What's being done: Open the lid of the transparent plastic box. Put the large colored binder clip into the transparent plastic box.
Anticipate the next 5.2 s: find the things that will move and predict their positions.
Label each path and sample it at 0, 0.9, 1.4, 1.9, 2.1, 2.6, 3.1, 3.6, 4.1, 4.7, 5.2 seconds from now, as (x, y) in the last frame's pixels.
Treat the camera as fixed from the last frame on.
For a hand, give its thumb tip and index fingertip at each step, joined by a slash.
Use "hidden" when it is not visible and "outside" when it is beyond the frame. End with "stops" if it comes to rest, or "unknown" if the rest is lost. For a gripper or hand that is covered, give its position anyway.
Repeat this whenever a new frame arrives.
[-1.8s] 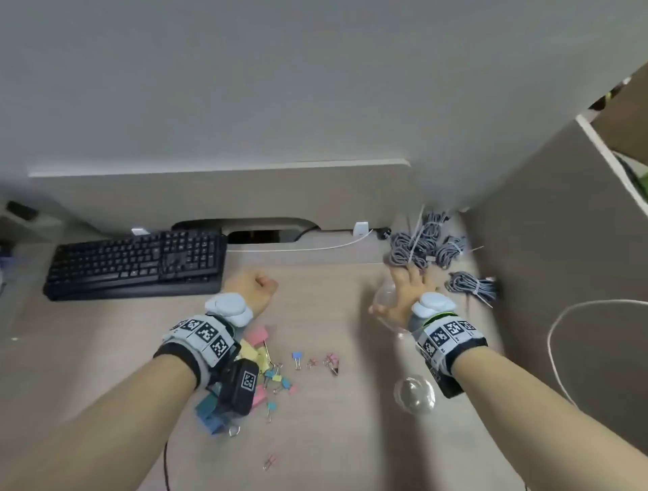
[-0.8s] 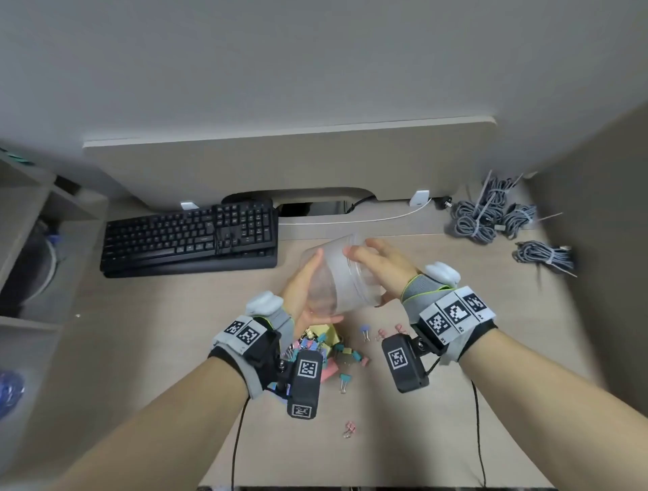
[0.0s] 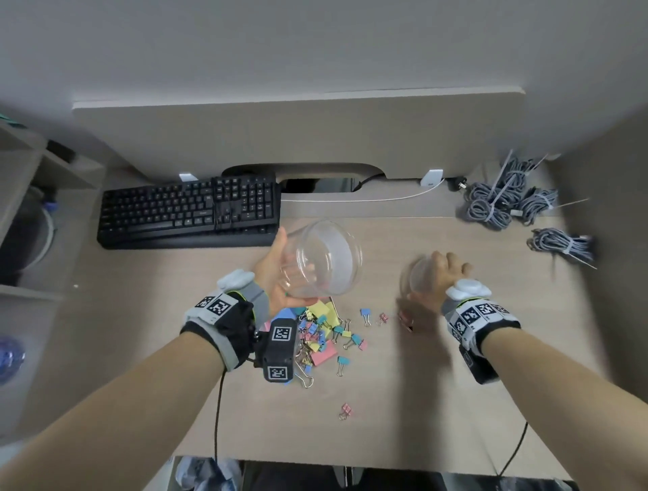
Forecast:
transparent plastic box: (321, 260) (322, 275) (275, 276) (274, 290) (274, 295) (270, 297) (263, 295) (266, 293) (258, 276) (253, 275) (241, 278)
large yellow binder clip: hidden hidden (312, 310) (312, 310) (312, 310) (312, 310) (302, 315) (320, 300) (297, 263) (201, 290) (201, 290)
large pink binder clip: hidden hidden (304, 298) (304, 298) (304, 298) (304, 298) (304, 298) (304, 298) (304, 298) (304, 298) (317, 292)
left hand: (284, 229)/(309, 252) (286, 244)/(291, 255) (259, 276)/(252, 265) (256, 288)/(250, 276) (257, 293)/(251, 280) (256, 296)/(247, 283) (246, 294)/(237, 281) (249, 290)/(238, 277) (246, 272)/(228, 266) (238, 272)/(223, 267) (224, 274)/(210, 271)
right hand: (407, 291)/(434, 263) (362, 274)/(356, 282) (369, 308)/(393, 300) (365, 338)/(356, 313) (365, 330)/(358, 311) (363, 321)/(360, 312) (331, 323)/(300, 294) (333, 307)/(342, 285) (317, 257)/(329, 254) (310, 272)/(320, 258) (332, 311)/(333, 293)

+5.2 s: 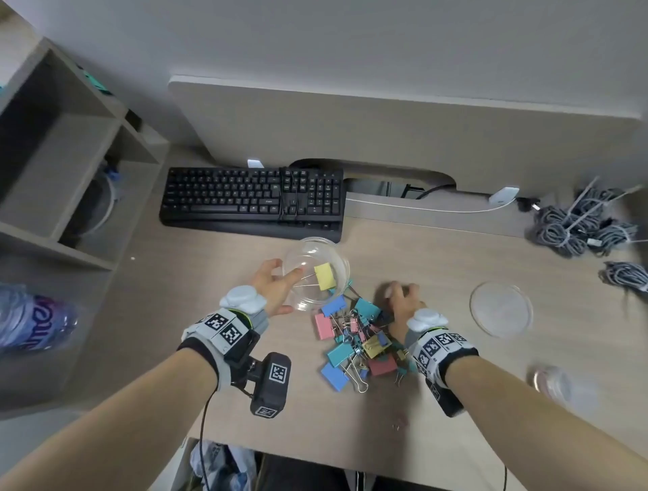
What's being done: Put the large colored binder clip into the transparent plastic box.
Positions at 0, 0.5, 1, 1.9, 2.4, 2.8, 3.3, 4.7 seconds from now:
transparent plastic box: (315, 272) (326, 272) (316, 273) (331, 277) (332, 281) (344, 276) (344, 277) (344, 269)
large pink binder clip: (399, 297) (405, 293) (410, 304) (419, 324) (430, 311) (441, 298) (435, 299) (390, 270)
left hand: (303, 267)/(282, 261) (316, 266)/(295, 259) (305, 269)/(283, 261) (320, 271)/(298, 263) (321, 274)/(300, 264) (335, 269)/(313, 258) (336, 269)/(312, 260) (335, 269)/(310, 253)
right hand: (390, 317)/(391, 299) (431, 298)/(435, 299) (406, 290)/(410, 279) (415, 293)/(427, 292) (413, 313)/(419, 304) (432, 277)/(444, 297) (422, 297)/(437, 300) (382, 266)/(404, 269)

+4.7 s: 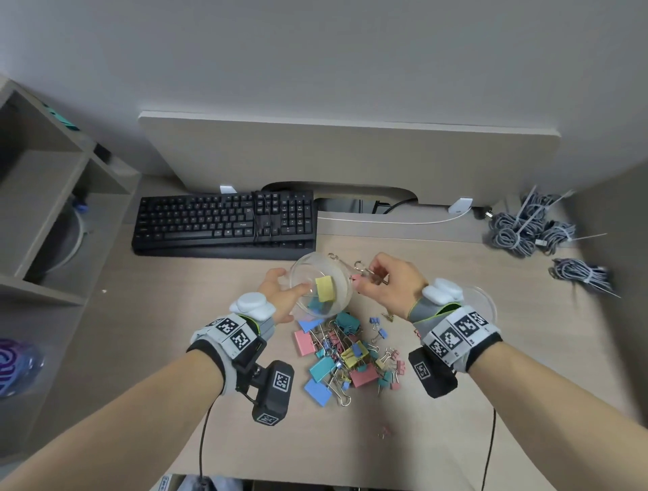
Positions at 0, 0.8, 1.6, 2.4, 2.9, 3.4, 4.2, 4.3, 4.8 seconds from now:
transparent plastic box: (319, 284) (317, 283) (273, 298) (284, 290) (268, 287) (234, 301) (259, 292) (268, 292) (287, 301)
large pink binder clip: (356, 279) hidden (266, 311) stops
large teal binder clip: (347, 322) (347, 322) (347, 322) (371, 300) (349, 285) (310, 298) (327, 272) (321, 269) (266, 293)
left hand: (310, 285)/(285, 271) (307, 299)/(294, 274) (254, 315)/(243, 291) (267, 303)/(257, 281) (251, 303)/(239, 282) (215, 318)/(204, 298) (240, 309)/(229, 289) (251, 308)/(237, 288) (274, 316)/(262, 288)
right hand: (353, 278)/(374, 279) (313, 285)/(318, 268) (351, 313)/(332, 300) (368, 309)/(369, 297) (350, 293)/(344, 291) (316, 302)/(311, 283) (326, 258)/(337, 267) (321, 252)/(334, 264) (276, 283)/(299, 280)

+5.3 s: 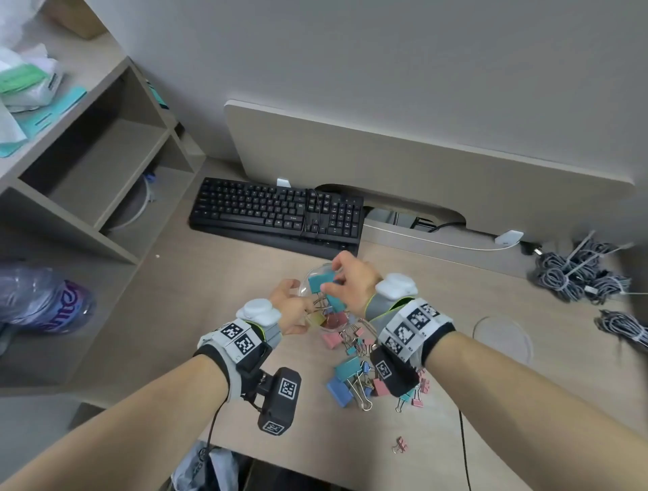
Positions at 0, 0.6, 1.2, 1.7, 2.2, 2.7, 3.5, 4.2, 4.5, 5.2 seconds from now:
transparent plastic box: (326, 299) (303, 299) (306, 299) (288, 300) (278, 309) stops
large teal binder clip: (321, 279) (273, 297) stops
large teal binder clip: (335, 303) (323, 310) (313, 317) (295, 308) stops
large yellow binder clip: (378, 339) (378, 339) (378, 339) (378, 339) (378, 339) (378, 339) (403, 337) (423, 346) (422, 349) (414, 354)
large blue binder clip: (337, 312) (337, 312) (337, 312) (337, 312) (326, 311) (377, 287) (396, 314) (413, 339) (413, 343) (412, 345)
large pink binder clip: (332, 338) (332, 338) (332, 338) (332, 338) (332, 338) (332, 338) (335, 341) (344, 357) (348, 364) (338, 349)
large teal binder clip: (347, 368) (347, 368) (347, 368) (347, 368) (347, 368) (347, 368) (347, 368) (347, 368) (347, 368) (351, 355)
left hand: (311, 310)/(303, 284) (283, 314)/(276, 290) (286, 310)/(276, 283) (270, 312)/(259, 291) (265, 311)/(251, 309) (300, 304)/(296, 300) (338, 348)/(322, 325) (351, 379)/(337, 351) (349, 375)/(341, 350) (350, 362)/(335, 340)
right hand: (323, 283)/(334, 269) (330, 293)/(329, 297) (320, 317)/(320, 321) (339, 291)/(333, 293) (325, 313)/(333, 300) (365, 293)/(372, 294) (386, 343)/(390, 320) (402, 352)/(398, 329) (399, 354)/(396, 332) (399, 358)/(391, 330)

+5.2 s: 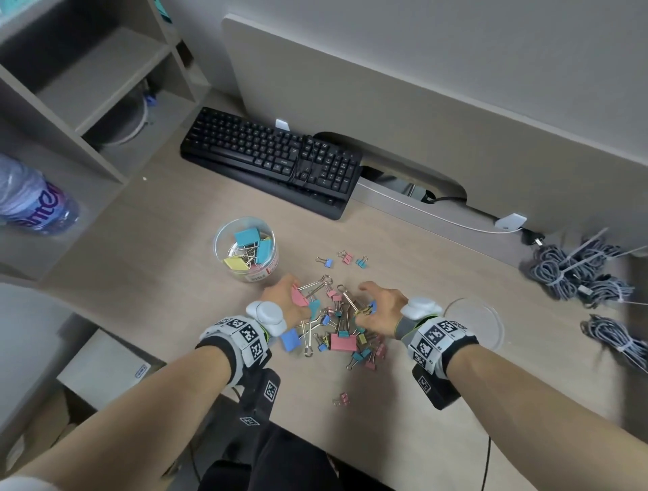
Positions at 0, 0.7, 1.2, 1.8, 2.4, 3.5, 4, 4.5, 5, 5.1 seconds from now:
large yellow binder clip: (366, 309) (354, 279) (279, 248) (248, 264) (258, 257) stops
large blue binder clip: (374, 307) (361, 279) (286, 247) (288, 239) (289, 231) (230, 255) (234, 262) (243, 267) stops
large pink binder clip: (299, 297) (250, 254) (196, 231) (181, 227) (222, 228) (185, 243) (184, 243) (187, 241) (236, 248) (240, 245)
large teal binder clip: (314, 308) (268, 256) (210, 226) (200, 227) hidden hidden hidden hidden hidden hidden
left hand: (307, 311)/(299, 288) (259, 269)/(256, 248) (213, 243)/(199, 226) (200, 237)/(187, 223) (226, 235)/(216, 225) (197, 248)/(187, 232) (196, 248)/(186, 232) (199, 248)/(190, 232) (245, 251)/(237, 232) (251, 245)/(238, 228)
right hand: (357, 316)/(358, 290) (335, 288)/(342, 282) (263, 253)/(278, 246) (225, 246)/(244, 237) (278, 242)/(289, 224) (238, 243)/(239, 237) (240, 258)/(248, 256) (242, 245)/(234, 240) (294, 232)/(292, 233) (305, 239)/(305, 241)

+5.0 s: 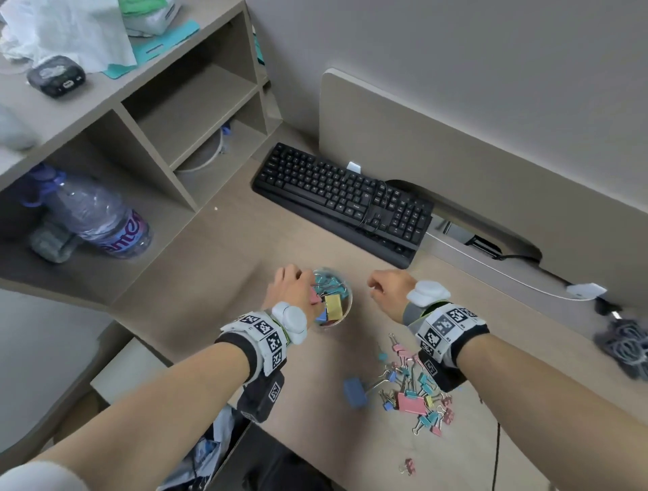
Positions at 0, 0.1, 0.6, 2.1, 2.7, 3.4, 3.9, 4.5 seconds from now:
transparent plastic box: (327, 298) (327, 298) (327, 298) (327, 298) (327, 298) (327, 298) (319, 298) (344, 299)
large pink binder clip: (315, 299) (319, 295) hidden (325, 315) stops
large blue binder clip: (354, 392) (354, 392) (354, 392) (368, 377) (345, 336) (309, 292) (306, 290) (329, 295)
large pink binder clip: (411, 403) (411, 403) (411, 403) (446, 394) (428, 354) (357, 292) (328, 304) (363, 303)
left hand: (321, 302)/(312, 279) (328, 296)/(313, 275) (324, 307)/(319, 304) (368, 395)/(357, 367) (346, 348)/(335, 320) (313, 305)/(300, 282) (296, 307)/(295, 287) (318, 307)/(326, 291)
right hand: (373, 286)/(368, 285) (384, 295)/(380, 295) (405, 327)/(397, 323) (442, 406)/(447, 368) (422, 361)/(425, 344) (349, 298)/(358, 285) (332, 299)/(340, 286) (375, 301)/(380, 291)

